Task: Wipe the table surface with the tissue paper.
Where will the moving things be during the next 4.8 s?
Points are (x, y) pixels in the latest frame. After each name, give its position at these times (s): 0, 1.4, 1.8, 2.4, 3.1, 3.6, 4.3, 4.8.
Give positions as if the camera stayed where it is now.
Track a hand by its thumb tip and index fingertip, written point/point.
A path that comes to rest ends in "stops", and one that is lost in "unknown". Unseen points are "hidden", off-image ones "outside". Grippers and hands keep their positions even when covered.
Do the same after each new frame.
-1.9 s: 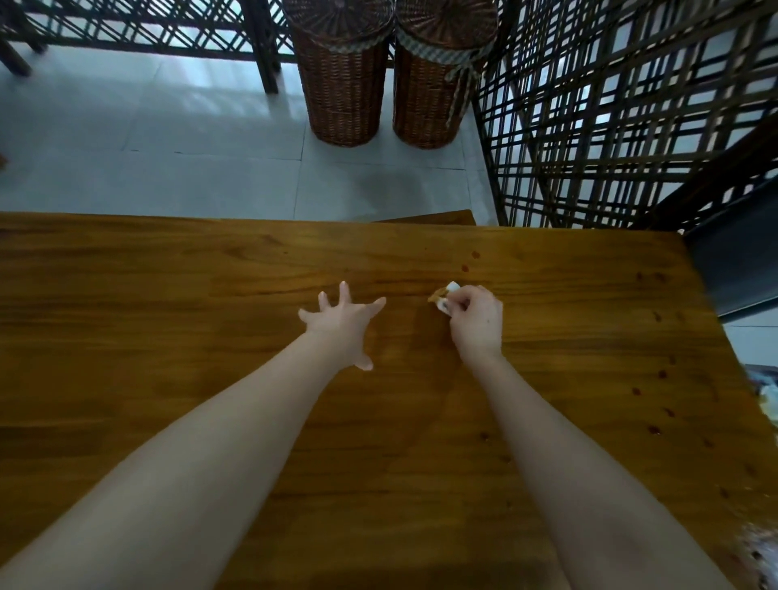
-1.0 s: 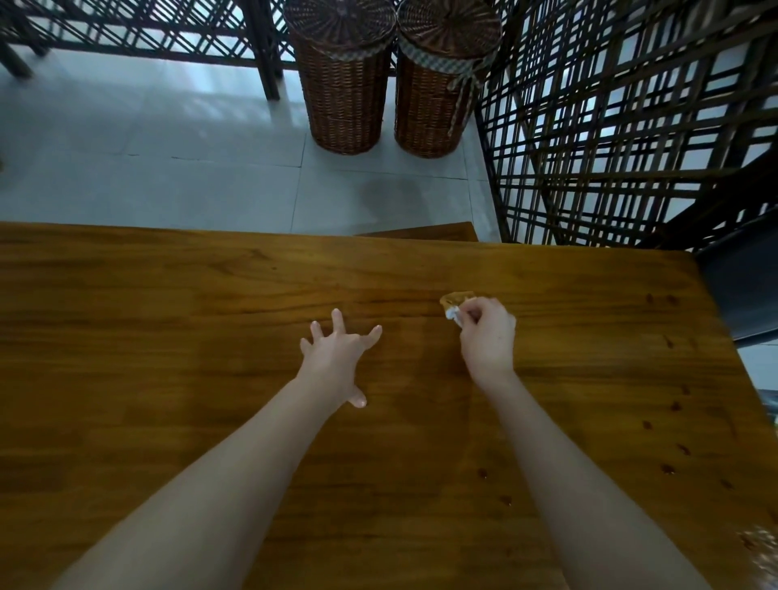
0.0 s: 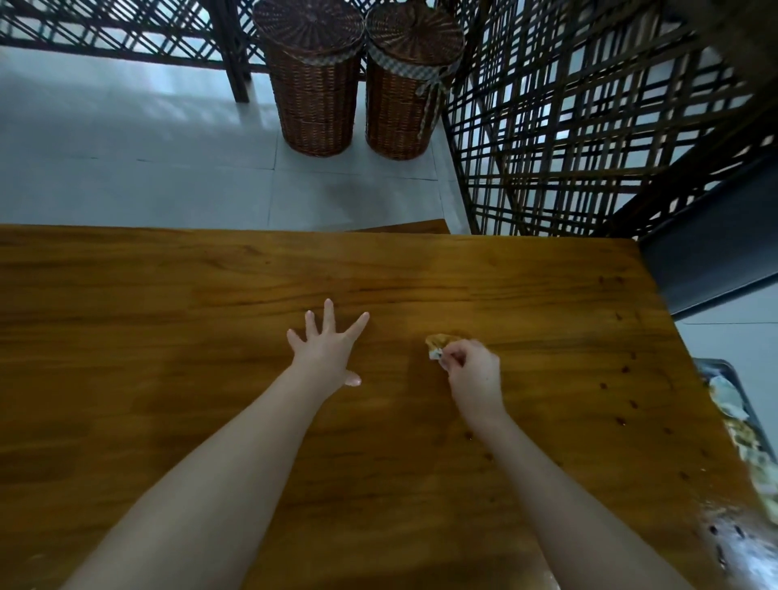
crumpled brown-stained tissue: (439, 347) (479, 433) (494, 536) (559, 448) (553, 470) (499, 551) outside outside
left hand: (355, 378)/(365, 307) (414, 521)/(418, 432) (414, 520)/(418, 432) (434, 543)/(435, 458) (434, 546)/(436, 461) (437, 549)/(436, 468) outside/(432, 565) outside
right hand: (449, 355)/(441, 354) (493, 430)/(482, 433) (502, 549)/(493, 545) (570, 456)/(561, 448) (567, 478)/(555, 473) (513, 553)/(503, 548) outside outside

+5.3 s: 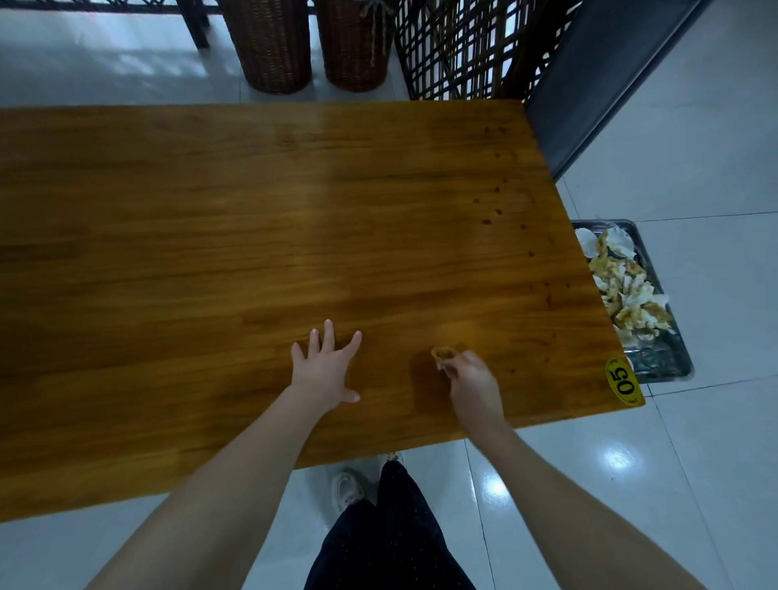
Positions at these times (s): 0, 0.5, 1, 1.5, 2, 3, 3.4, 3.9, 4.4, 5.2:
crumpled brown-stained tissue: (444, 356) (487, 351) (466, 384) (489, 337) (483, 378) (678, 339) (715, 331) (750, 314) (737, 293) hidden
left hand: (355, 395)/(357, 328) (352, 396)/(354, 329) (374, 387)/(361, 324) (412, 394)/(402, 331) (429, 385)/(417, 326) (593, 328)/(593, 285) (624, 316)/(625, 279) (665, 311)/(652, 273) (650, 297)/(632, 257) (410, 444)/(376, 394)
right hand: (452, 369)/(444, 366) (500, 358)/(488, 356) (473, 397)/(465, 396) (504, 340)/(492, 341) (497, 381)/(487, 386) (684, 348)/(676, 350) (730, 344)/(719, 343) (756, 327)/(741, 321) (737, 292)/(720, 288) (530, 367)/(507, 356)

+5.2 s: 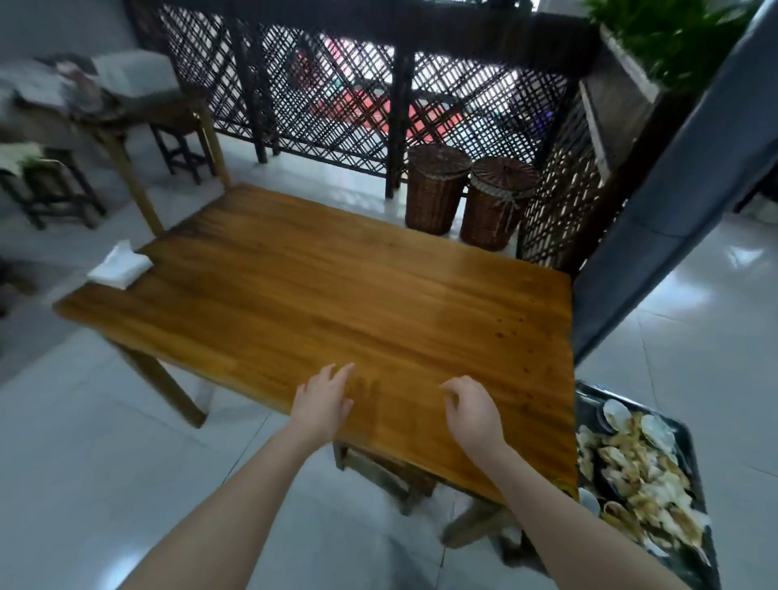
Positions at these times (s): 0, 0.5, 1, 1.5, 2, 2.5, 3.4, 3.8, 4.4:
left hand: (352, 395)/(350, 357) (149, 412)/(144, 380) (71, 358)/(63, 332) (66, 314)/(62, 296) (37, 286)/(40, 268) (41, 268)/(51, 253) (103, 285)/(113, 258) (120, 280)/(127, 249) (124, 277)/(135, 254)
right hand: (451, 396)/(441, 383) (282, 358)/(267, 335) (187, 308)/(178, 283) (157, 274)/(152, 255) (118, 256)/(123, 242) (100, 253)/(115, 242) (118, 249)/(122, 245) (128, 245)/(131, 242) (133, 229)/(137, 223)

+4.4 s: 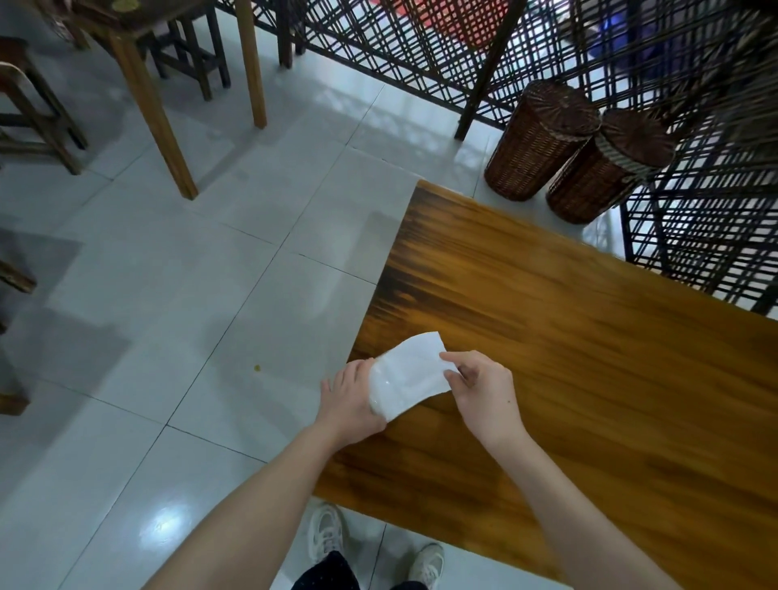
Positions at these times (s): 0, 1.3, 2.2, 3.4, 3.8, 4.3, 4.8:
white tissue sheet: (413, 369) (697, 571) outside outside outside outside outside
white tissue pack: (387, 392) (433, 418) hidden hidden hidden hidden hidden
left hand: (389, 417)/(374, 360) (567, 521)/(579, 460) (708, 526)/(711, 474) outside outside outside outside
right hand: (447, 370)/(440, 352) outside/(754, 573) outside outside outside outside outside

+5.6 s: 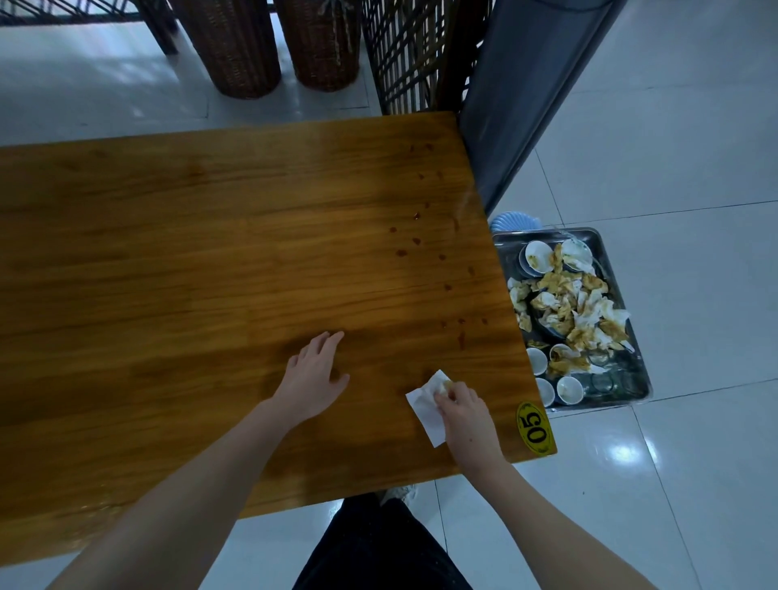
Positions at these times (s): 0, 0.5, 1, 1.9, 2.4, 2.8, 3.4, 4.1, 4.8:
white tissue sheet: (429, 405) (438, 410) (451, 378) (482, 310) (423, 354) (453, 304) (433, 331) (421, 304) (419, 298)
left hand: (348, 372)/(338, 328) (350, 371)/(343, 327) (345, 358)/(339, 317) (351, 339)/(341, 288) (359, 331)/(345, 269) (355, 323)/(345, 253) (352, 300)/(348, 229) (353, 276)/(353, 214) (353, 277)/(352, 214)
right hand: (449, 437)/(438, 410) (434, 426)/(426, 409) (459, 382)/(455, 381) (495, 310)/(489, 309) (435, 361)/(425, 353) (466, 307)/(456, 309) (444, 337)/(435, 338) (426, 321)/(421, 308) (427, 306)/(421, 303)

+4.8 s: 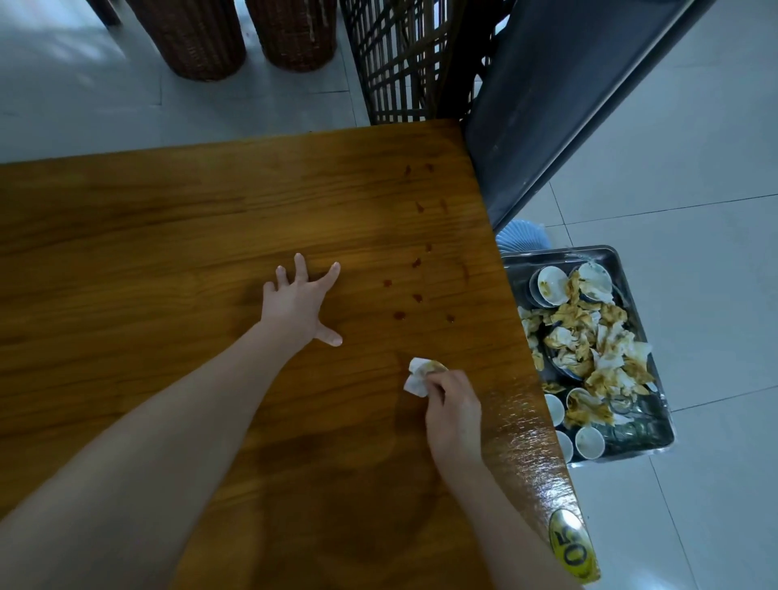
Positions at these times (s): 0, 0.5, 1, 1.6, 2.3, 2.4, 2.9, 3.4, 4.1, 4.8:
white tissue sheet: (422, 375) (442, 290) (405, 336) (401, 324) (405, 314) (406, 314) (378, 254) (377, 333) (423, 241) (454, 265)
left hand: (338, 344)/(334, 261) (338, 342)/(334, 260) (338, 341)/(334, 259) (337, 341)/(334, 258) (340, 342)/(334, 259) (340, 343)/(335, 259) (339, 340)/(335, 258) (340, 342)/(334, 259) (337, 344)/(333, 260) (364, 312)/(351, 231)
right hand: (433, 385)/(425, 381) (449, 295)/(446, 293) (415, 342)/(407, 336) (405, 332)/(398, 327) (406, 320)/(418, 305) (409, 319)/(417, 305) (385, 256)/(386, 250) (386, 341)/(387, 327) (430, 249)/(428, 247) (463, 269)/(463, 271)

